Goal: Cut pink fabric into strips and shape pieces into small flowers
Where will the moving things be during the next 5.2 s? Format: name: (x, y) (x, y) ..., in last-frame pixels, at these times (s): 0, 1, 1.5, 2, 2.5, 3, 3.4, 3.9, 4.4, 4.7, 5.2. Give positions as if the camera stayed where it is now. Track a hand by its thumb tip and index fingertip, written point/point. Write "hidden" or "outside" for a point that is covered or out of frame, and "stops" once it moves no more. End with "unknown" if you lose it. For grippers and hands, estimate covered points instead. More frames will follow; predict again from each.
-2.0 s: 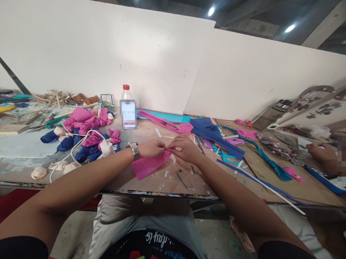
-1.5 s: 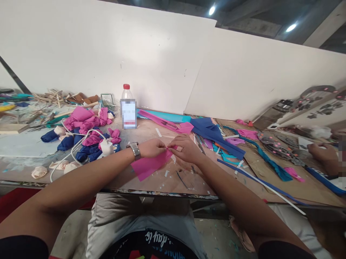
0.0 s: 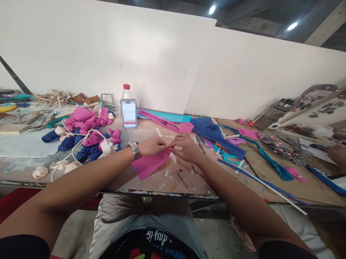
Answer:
pink fabric strip: (151, 164) (167, 153) (167, 152) (166, 152) (166, 153) (165, 150) (165, 153) (157, 159) (156, 160) stops

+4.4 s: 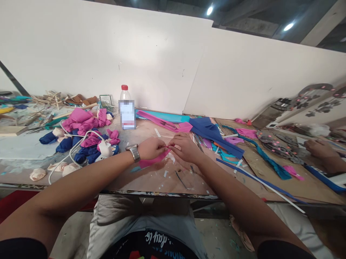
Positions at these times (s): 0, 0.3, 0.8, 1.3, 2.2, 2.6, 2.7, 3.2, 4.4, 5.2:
pink fabric strip: (155, 160) (154, 162) (153, 163) (154, 161) (154, 159) (154, 159) (155, 159) (166, 152) stops

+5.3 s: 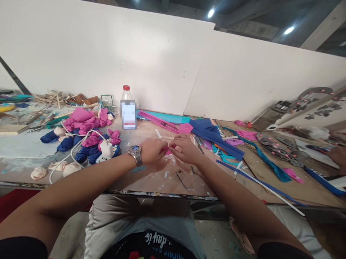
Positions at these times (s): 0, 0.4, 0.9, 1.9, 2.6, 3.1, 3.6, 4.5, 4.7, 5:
pink fabric strip: (168, 153) (168, 152) (168, 153) (168, 153) (168, 153) (168, 153) (168, 153) (166, 155) (164, 156) (161, 158)

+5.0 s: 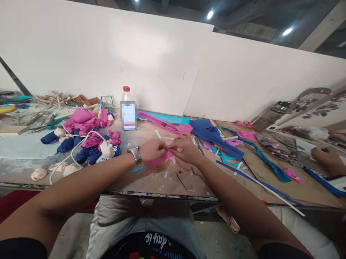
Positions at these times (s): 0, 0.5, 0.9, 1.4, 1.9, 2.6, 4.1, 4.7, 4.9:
pink fabric strip: (161, 159) (159, 160) (160, 158) (166, 154) stops
left hand: (165, 149)/(164, 153) (168, 147)/(163, 153) (166, 148)/(163, 152) (167, 148)/(164, 151) (166, 148)/(163, 151) (166, 150)/(164, 151) (170, 148)/(168, 148) stops

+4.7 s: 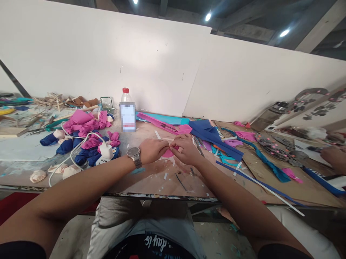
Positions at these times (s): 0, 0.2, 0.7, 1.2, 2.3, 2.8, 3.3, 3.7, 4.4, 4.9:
pink fabric strip: (168, 153) (168, 153) (168, 153) (169, 152) (168, 154) (164, 156) (163, 159) stops
left hand: (169, 148)/(166, 149) (169, 148)/(166, 149) (167, 148)/(164, 150) (165, 149)/(164, 149) (167, 149)/(163, 152) (167, 149)/(163, 153) (166, 150)/(163, 155) stops

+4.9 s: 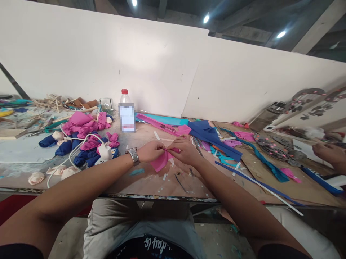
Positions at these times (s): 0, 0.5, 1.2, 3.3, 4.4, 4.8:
pink fabric strip: (161, 161) (161, 161) (161, 160) (162, 156) (164, 155) (167, 153)

